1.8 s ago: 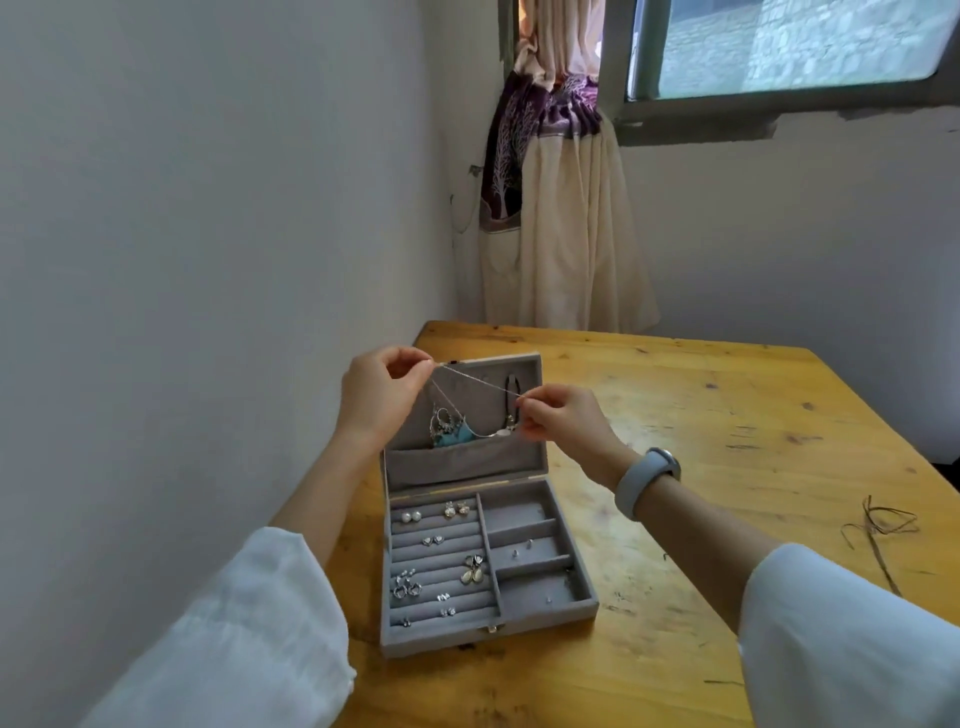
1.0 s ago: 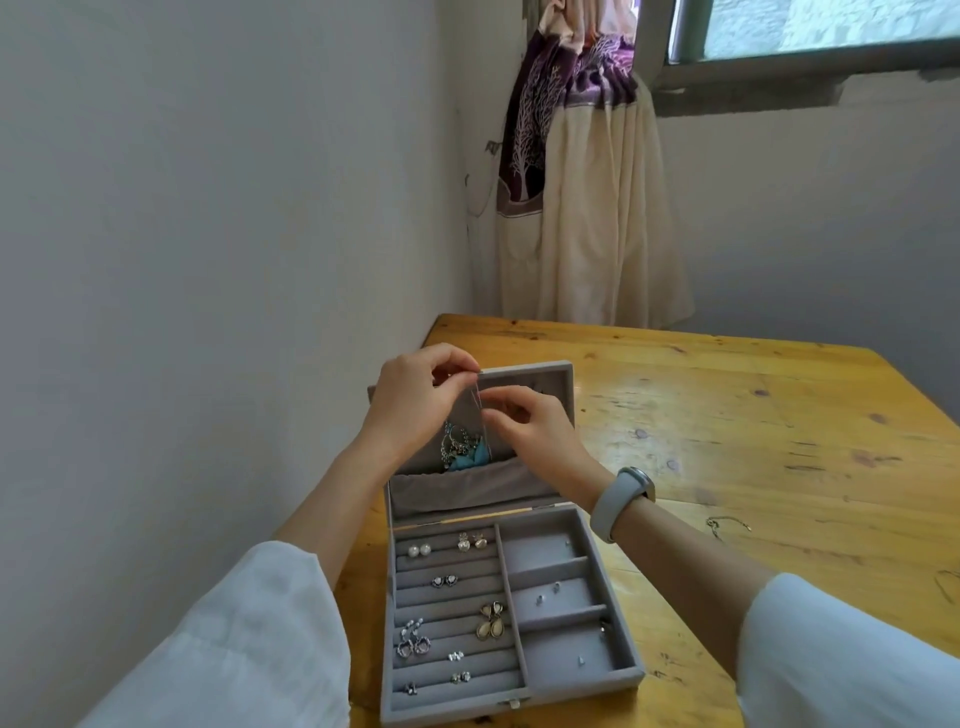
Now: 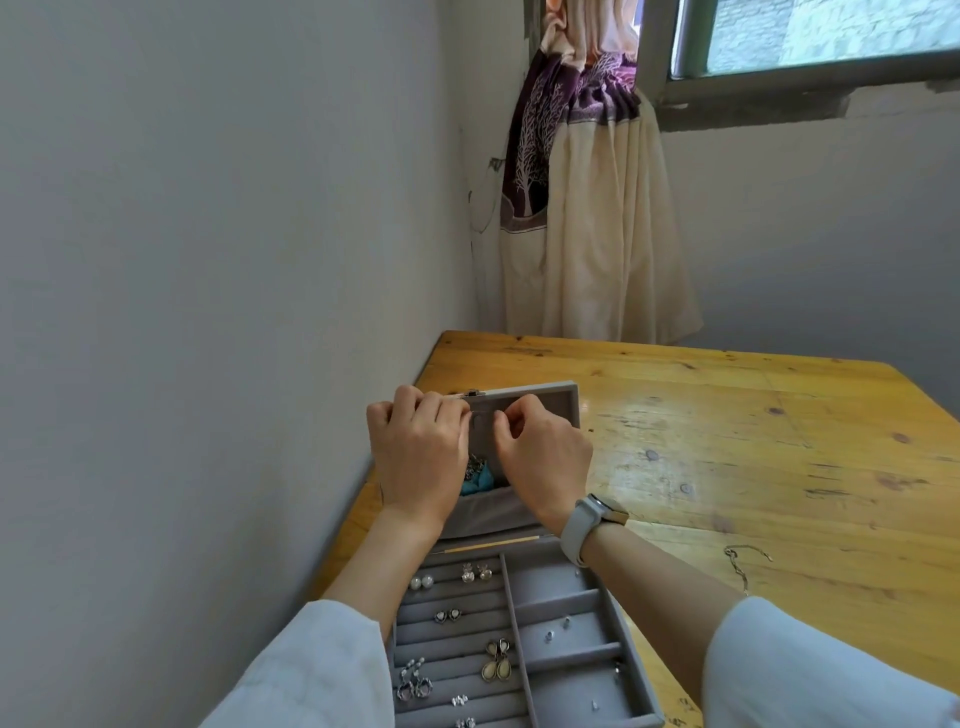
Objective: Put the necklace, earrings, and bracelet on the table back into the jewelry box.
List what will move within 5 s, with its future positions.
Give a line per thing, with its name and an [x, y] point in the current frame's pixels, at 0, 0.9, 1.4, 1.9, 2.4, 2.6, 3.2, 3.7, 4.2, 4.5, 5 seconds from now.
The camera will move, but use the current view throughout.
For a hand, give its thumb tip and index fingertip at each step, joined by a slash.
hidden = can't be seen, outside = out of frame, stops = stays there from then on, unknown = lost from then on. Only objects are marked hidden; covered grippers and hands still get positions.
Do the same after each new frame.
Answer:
fine silver chain necklace: [482, 426] [482, 437] [479, 449] hidden hidden hidden hidden hidden hidden hidden hidden
brown cord pendant necklace: outside outside outside outside outside outside outside [770, 516] [613, 489] [622, 507] [616, 480]
left hand: [460, 403]/[452, 409] [456, 421]/[452, 424] [465, 504]/[472, 474] [820, 667]/[805, 606] [947, 683]/[907, 610] [947, 683]/[905, 613] [927, 671]/[915, 614] [780, 534]/[720, 441] [530, 510]/[547, 504] [508, 457]/[525, 447] [579, 377]/[596, 357]
right hand: [502, 401]/[508, 409] [499, 435]/[506, 444] [535, 508]/[523, 491] [882, 633]/[854, 611] outside outside outside [801, 345]/[804, 343] [707, 449]/[693, 445] [728, 569]/[703, 547] [614, 568]/[588, 572]

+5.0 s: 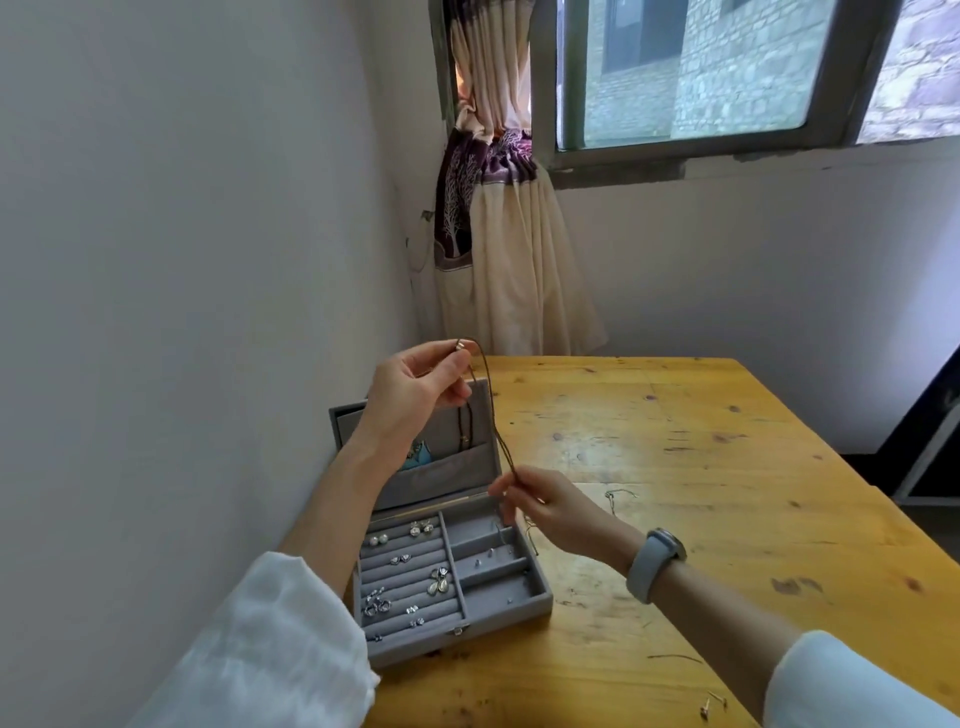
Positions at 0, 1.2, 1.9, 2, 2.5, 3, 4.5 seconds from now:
brown cord pendant necklace: [494, 420] [473, 360] [466, 374] [471, 384] [460, 395] [450, 419] [444, 430]
left hand: [463, 356]/[473, 344] [447, 440]/[440, 426] [456, 402]/[460, 396] [442, 412]/[447, 405] [424, 405]/[419, 409] [427, 420]/[423, 424] [433, 469]/[433, 463]
right hand: [506, 488]/[489, 492] [491, 331]/[479, 344] [477, 355]/[471, 357] [490, 369]/[484, 367] [480, 396]/[490, 398] [475, 437]/[477, 444] [477, 431]/[468, 418]

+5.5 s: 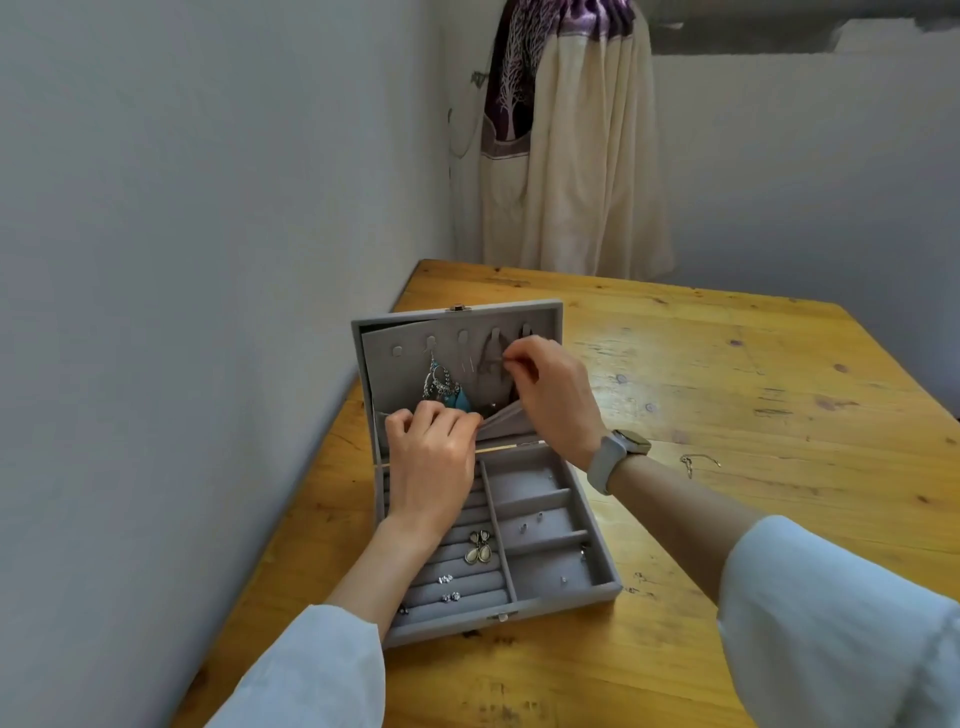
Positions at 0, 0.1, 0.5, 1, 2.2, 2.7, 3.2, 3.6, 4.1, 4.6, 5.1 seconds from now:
red bead bracelet: hidden hidden hidden hidden hidden hidden outside outside outside outside [567, 501]
thin gold bracelet: hidden hidden hidden hidden hidden hidden outside outside outside outside [473, 613]
left hand: [466, 429]/[474, 420] [465, 431]/[473, 419] [464, 431]/[474, 418] [463, 433]/[473, 417] [461, 438]/[471, 419] [466, 438]/[474, 420] [667, 574]/[667, 534] outside outside [631, 654]/[663, 688] [450, 558]/[478, 549]
right hand: [511, 363]/[505, 357] [501, 367]/[496, 364] [524, 412]/[506, 398] [561, 407]/[568, 406] [515, 407]/[505, 398] [510, 412]/[515, 418] [754, 535]/[718, 514] outside outside [845, 669]/[848, 684] [577, 458]/[569, 452]

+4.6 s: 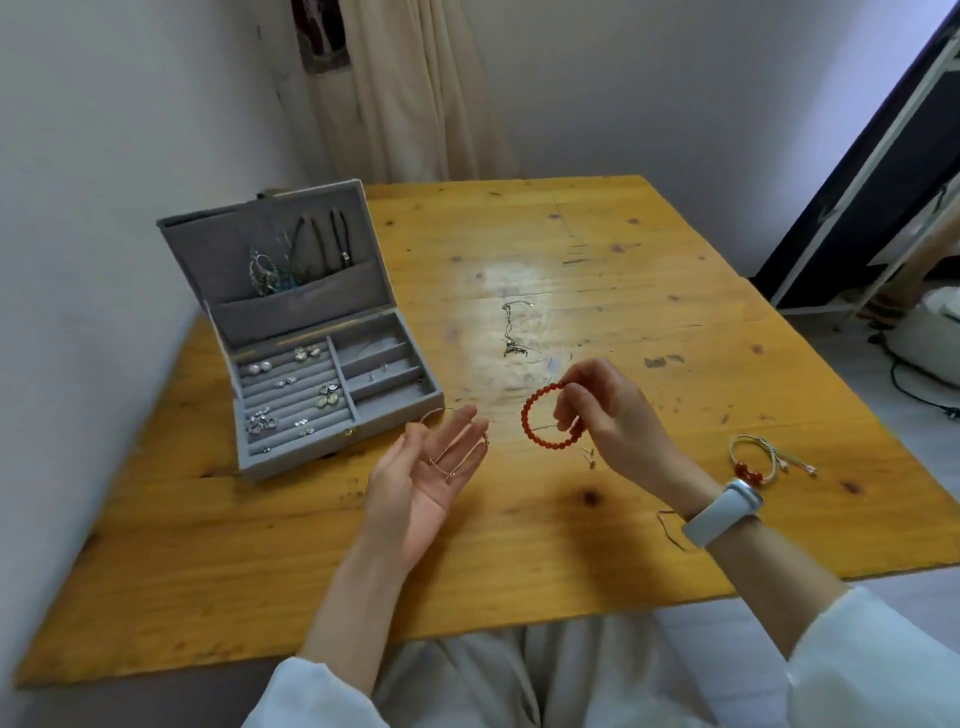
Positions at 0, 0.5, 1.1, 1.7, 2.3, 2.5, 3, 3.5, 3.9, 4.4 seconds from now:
red bead bracelet: [552, 416] [370, 324] [366, 351] stops
thin gold bracelet: [453, 447] [300, 417] [279, 398] [335, 398] [393, 379] [415, 401] [416, 397] [389, 388] [388, 383] [399, 386]
left hand: [429, 418]/[446, 427] [283, 390]/[302, 376] [267, 376]/[281, 358] [328, 363]/[339, 350] [382, 343]/[393, 333] [395, 380]/[403, 366] [387, 396]/[387, 391] [365, 386]/[368, 385] [360, 388]/[362, 388] [390, 393]/[382, 369]
right hand: [569, 387]/[563, 390] [379, 297]/[375, 296] [376, 318]/[375, 327] [381, 380]/[367, 376] [417, 385]/[414, 388] [454, 387]/[446, 389] [456, 372]/[450, 374] [417, 370]/[414, 369] [407, 371]/[408, 371] [416, 379]/[407, 368]

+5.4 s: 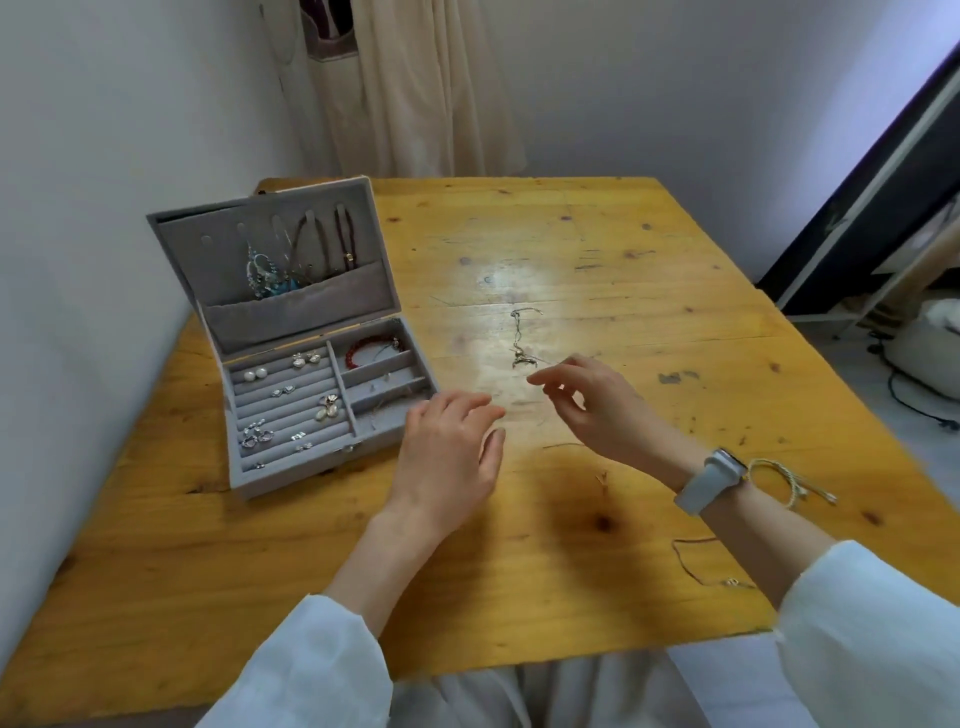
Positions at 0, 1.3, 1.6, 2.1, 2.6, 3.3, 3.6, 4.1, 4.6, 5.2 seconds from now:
cream cord bracelet with red beads: [777, 482] [523, 351] [395, 355] [389, 375] [369, 381] [391, 379] stops
dark silver chain necklace with pendant: [521, 339] [521, 339] [521, 339] [521, 339] [521, 339] [521, 339] [521, 339] [526, 340] [691, 296] [737, 270]
left hand: [503, 434]/[503, 421] [451, 386]/[452, 370] [387, 406]/[361, 364] [389, 409]/[358, 373] [388, 407]/[354, 375] [388, 412]/[357, 375] [415, 415]/[407, 384] [526, 436]/[525, 424] [647, 348]/[639, 323] [734, 282]/[726, 296]
right hand: [551, 386]/[527, 376] [531, 335]/[515, 329] [406, 336]/[388, 337] [409, 352]/[399, 346] [373, 340]/[358, 344] [422, 358]/[406, 346] [507, 349]/[498, 331] [545, 348]/[544, 347] [718, 243]/[704, 242] [761, 233]/[744, 228]

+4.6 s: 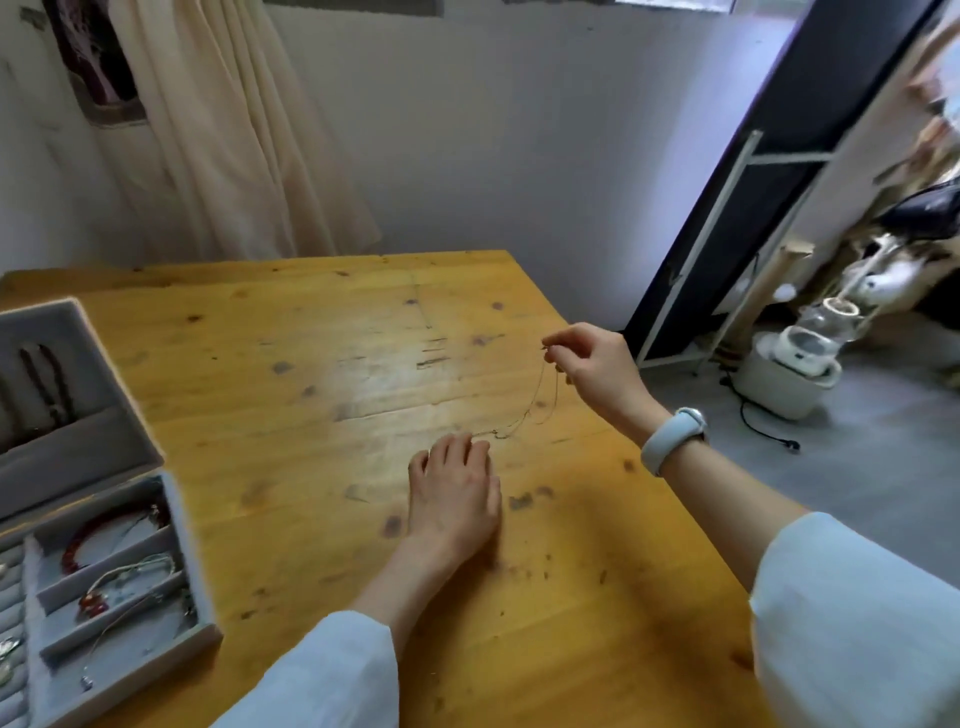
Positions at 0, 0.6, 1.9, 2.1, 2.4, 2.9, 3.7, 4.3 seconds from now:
dark silver chain necklace with pendant: [533, 402] [583, 366] [553, 413] [557, 412] [545, 411] stops
pair of small stud earrings: [438, 687] [438, 687] [438, 687] [438, 687] [438, 687] [435, 679] [527, 553] [615, 411]
left hand: [493, 467]/[485, 433] [570, 390]/[569, 398] [524, 427]/[506, 387] [524, 427]/[513, 382] [465, 443]/[460, 410] [365, 609]/[358, 554] [482, 535]/[484, 506] [573, 469]/[563, 428]
right hand: [550, 344]/[538, 342] [591, 332]/[574, 327] [613, 424]/[593, 400] [614, 425]/[595, 405] [567, 478]/[547, 461] [425, 687]/[435, 649] [536, 551]/[539, 549] [615, 403]/[623, 406]

